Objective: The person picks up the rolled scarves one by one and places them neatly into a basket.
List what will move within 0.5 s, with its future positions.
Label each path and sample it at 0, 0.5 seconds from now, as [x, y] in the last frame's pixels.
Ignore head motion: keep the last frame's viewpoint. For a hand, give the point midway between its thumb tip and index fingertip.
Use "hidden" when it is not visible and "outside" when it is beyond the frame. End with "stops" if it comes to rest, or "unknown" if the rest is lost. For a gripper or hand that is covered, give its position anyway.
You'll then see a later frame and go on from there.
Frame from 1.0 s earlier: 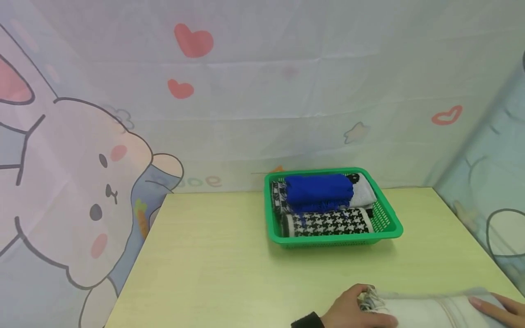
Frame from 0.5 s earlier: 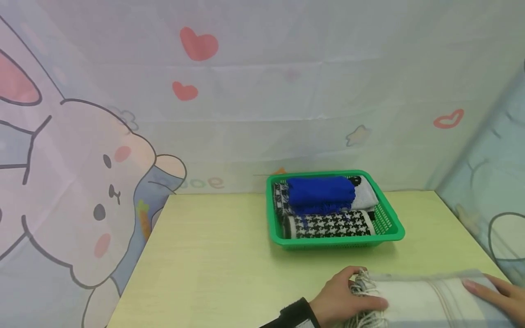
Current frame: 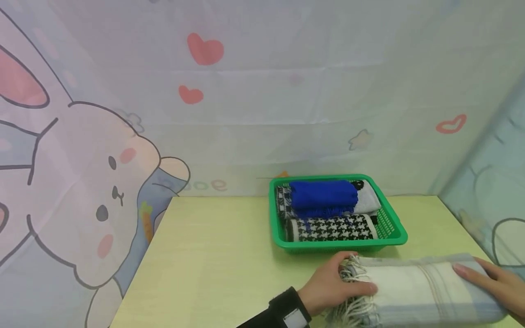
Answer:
white and pale blue plaid fringed scarf: [420, 291] [400, 266]
left hand: [364, 259] [346, 236]
right hand: [450, 253] [428, 232]

